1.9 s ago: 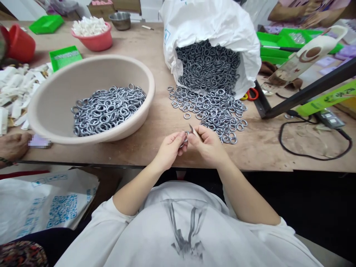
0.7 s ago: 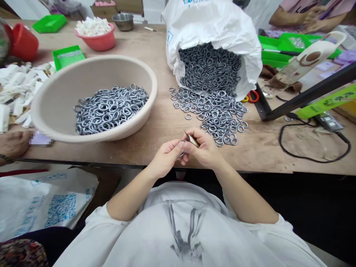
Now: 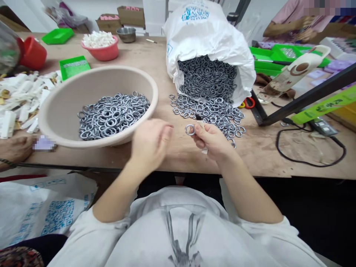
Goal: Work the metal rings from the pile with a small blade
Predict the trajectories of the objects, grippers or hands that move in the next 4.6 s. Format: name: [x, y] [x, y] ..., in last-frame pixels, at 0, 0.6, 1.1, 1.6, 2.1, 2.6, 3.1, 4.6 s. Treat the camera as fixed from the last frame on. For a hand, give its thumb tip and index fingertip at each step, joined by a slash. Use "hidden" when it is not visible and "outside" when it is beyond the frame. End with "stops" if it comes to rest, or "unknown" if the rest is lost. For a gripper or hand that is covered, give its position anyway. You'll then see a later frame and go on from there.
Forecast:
small blade with pale handle: [199, 119] [195, 141] [185, 148] [198, 112] [197, 107] [212, 113] [219, 121] [191, 146]
silver-grey metal ring: [190, 130] [185, 145] [183, 144] [135, 113] hidden hidden hidden hidden
left hand: [167, 128]/[168, 128] [187, 132]/[184, 149] [183, 133]/[179, 148] [132, 111]/[138, 104] [186, 119]/[184, 112] [194, 120]/[188, 110] [187, 121]/[186, 120] [193, 138]/[187, 148]
right hand: [192, 124]/[189, 133] [189, 139]/[189, 140] [180, 152]/[190, 161] [188, 115]/[194, 118] [195, 107]/[195, 104] [211, 114]/[208, 106] [211, 116]/[205, 122] [189, 150]/[195, 158]

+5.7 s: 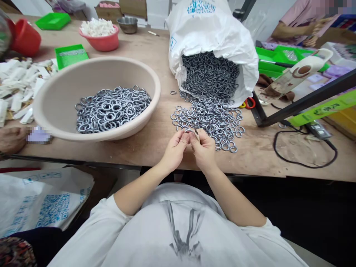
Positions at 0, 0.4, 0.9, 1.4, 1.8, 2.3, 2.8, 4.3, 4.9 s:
small blade with pale handle: [196, 134] [203, 139] [194, 141] [191, 142] [188, 132] [195, 143] [190, 147] [199, 142] [195, 145]
silver-grey metal ring: [187, 132] [191, 138] [189, 137] [188, 140] [172, 142] hidden hidden hidden hidden
left hand: [191, 132]/[191, 140] [192, 134]/[193, 143] [191, 132]/[186, 144] [192, 138]/[187, 150] [173, 137]/[174, 144] [188, 134]/[185, 143] [188, 136]/[183, 148] [193, 140]/[191, 149] [195, 137]/[188, 147]
right hand: [190, 134]/[187, 143] [192, 138]/[186, 133] [193, 144]/[197, 153] [192, 140]/[195, 151] [186, 135]/[189, 133] [184, 143]/[189, 146] [188, 147]/[191, 153] [192, 142]/[187, 140] [192, 148]/[195, 156]

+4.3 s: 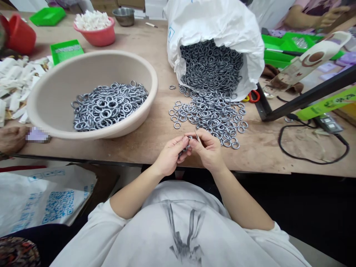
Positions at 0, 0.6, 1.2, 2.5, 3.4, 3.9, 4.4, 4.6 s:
small blade with pale handle: [198, 138] [194, 142] [175, 124] [195, 139] [251, 131] [256, 140] [258, 137] [260, 136]
left hand: [192, 137]/[190, 146] [194, 134]/[187, 143] [108, 95]/[113, 85] [196, 133]/[189, 142] [126, 92]/[120, 80] [179, 121]/[175, 113] [176, 119]/[172, 115] [174, 121]/[171, 119]
right hand: [191, 138]/[186, 136] [191, 145]/[194, 153] [175, 127]/[178, 126] [193, 141]/[194, 150] [250, 132]/[243, 142] [257, 140]/[251, 150] [259, 137]/[248, 145] [257, 134]/[250, 143]

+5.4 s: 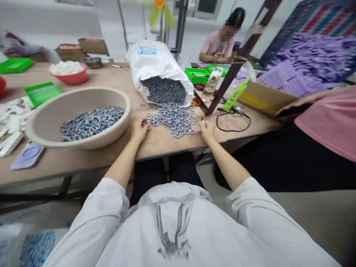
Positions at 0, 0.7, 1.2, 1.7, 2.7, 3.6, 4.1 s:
small blade with pale handle: [195, 126] [185, 131] [180, 141] [181, 143] [166, 142] [148, 126] [163, 132]
silver-grey metal ring: [145, 122] [169, 138] [171, 139] [173, 142] [164, 138] [147, 143] hidden
silver-grey metal ring: hidden [147, 127] [147, 127] [147, 127] [147, 127] [152, 129] [155, 131]
left hand: [149, 124]/[148, 120] [171, 135]/[169, 135] [171, 138]/[172, 140] [173, 139]/[172, 145] [162, 129]/[165, 143] [147, 137]/[151, 142] [154, 130]/[157, 138]

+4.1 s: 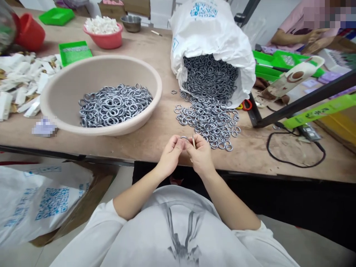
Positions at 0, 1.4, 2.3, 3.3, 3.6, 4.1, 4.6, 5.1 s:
small blade with pale handle: [194, 142] [206, 156] [203, 136] [191, 148] [202, 146] [207, 149] [193, 151] [201, 149]
silver-grey metal ring: [184, 139] [211, 153] hidden hidden hidden hidden hidden hidden
small bunch of metal rings: hidden hidden [180, 150] [190, 145] [193, 144] [197, 150] [193, 150] [181, 156]
left hand: [183, 137]/[183, 146] [213, 151]/[202, 162] [190, 141]/[185, 144] unknown
right hand: [183, 140]/[188, 143] [212, 152]/[211, 163] [200, 138]/[202, 138] [190, 147]/[193, 147] [192, 146]/[191, 137] [208, 150]/[200, 155] [195, 151]/[193, 159] [198, 152]/[200, 154]

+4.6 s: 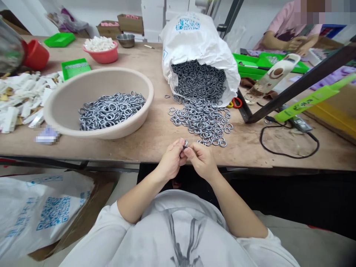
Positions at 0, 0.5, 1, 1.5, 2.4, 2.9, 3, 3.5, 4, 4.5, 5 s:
small blade with pale handle: [185, 148] [195, 148] [196, 145] [188, 155] [204, 140] [194, 151] [193, 153] [184, 157] [196, 141] [205, 139] [200, 150]
small bunch of metal rings: [184, 146] [175, 153] [185, 159] [182, 152] [172, 158] [184, 154] [184, 155] [181, 154] [185, 163] [174, 155] [191, 153]
left hand: [188, 138]/[183, 151] [178, 149]/[179, 147] [192, 150]/[189, 160] [187, 145]/[182, 154] [179, 148]/[182, 149] [188, 146]/[186, 155] [186, 146]/[186, 156] [181, 141]/[181, 157] [186, 148]/[182, 166] [177, 144]/[179, 148] [193, 143]/[191, 154]
right hand: [186, 147]/[187, 156] [192, 150]/[195, 152] [188, 149]/[187, 149] [187, 156]/[192, 165] [200, 141]/[201, 142] [185, 153]/[186, 148] [184, 154]/[185, 147] [183, 159]/[191, 167] [193, 145]/[197, 157] [196, 139]/[198, 147] [193, 147]/[189, 146]

